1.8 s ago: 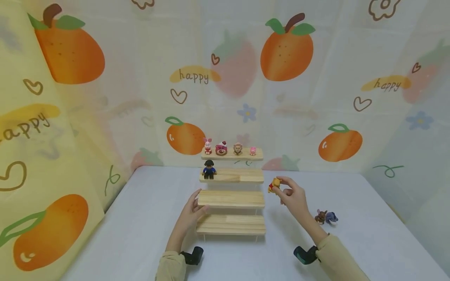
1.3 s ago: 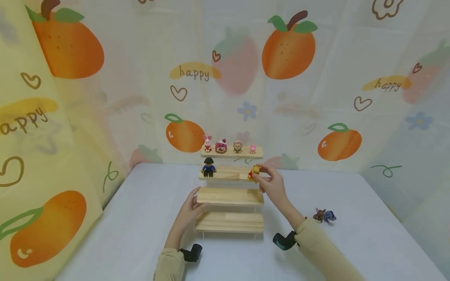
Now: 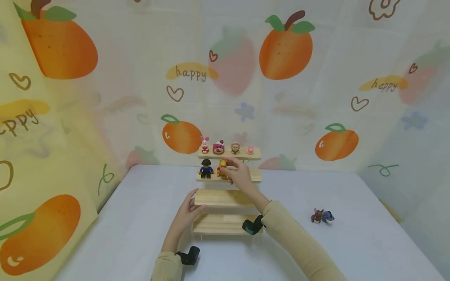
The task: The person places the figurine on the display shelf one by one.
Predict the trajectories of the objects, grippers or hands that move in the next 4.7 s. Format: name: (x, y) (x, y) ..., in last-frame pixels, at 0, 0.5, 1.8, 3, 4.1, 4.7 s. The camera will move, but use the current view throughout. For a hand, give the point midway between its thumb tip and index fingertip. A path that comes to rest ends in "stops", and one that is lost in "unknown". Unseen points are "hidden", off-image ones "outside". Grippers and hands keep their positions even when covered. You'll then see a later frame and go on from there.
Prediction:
right hand: (217, 163) (217, 165) (225, 172) (250, 186) (313, 201) (313, 210)

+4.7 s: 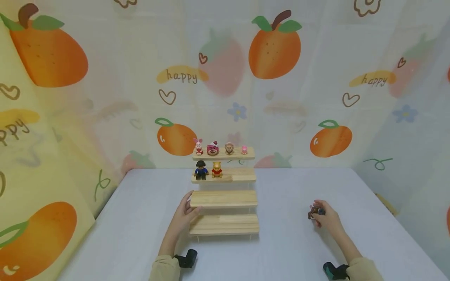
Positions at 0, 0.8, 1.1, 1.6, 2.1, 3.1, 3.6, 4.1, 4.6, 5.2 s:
brown reindeer figurine: (314, 212) (311, 214) (306, 207) (294, 189) (272, 178) (242, 169) (236, 168) (233, 169) stops
right hand: (309, 207) (305, 209) (300, 201) (287, 184) (266, 173) (235, 163) (230, 163) (229, 162) (229, 165) (229, 165)

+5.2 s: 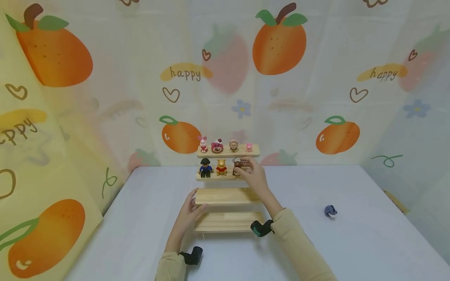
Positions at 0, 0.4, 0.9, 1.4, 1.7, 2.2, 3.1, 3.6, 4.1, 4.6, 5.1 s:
blue-gray Eeyore figurine: (330, 211) (330, 211) (330, 211) (330, 211) (330, 211) (329, 209) (328, 205) (315, 191) (296, 174) (276, 166) (257, 165)
right hand: (233, 163) (240, 167) (259, 175) (306, 180) (328, 186) (325, 206) (322, 203) (308, 188) (291, 173) (272, 164) (254, 163)

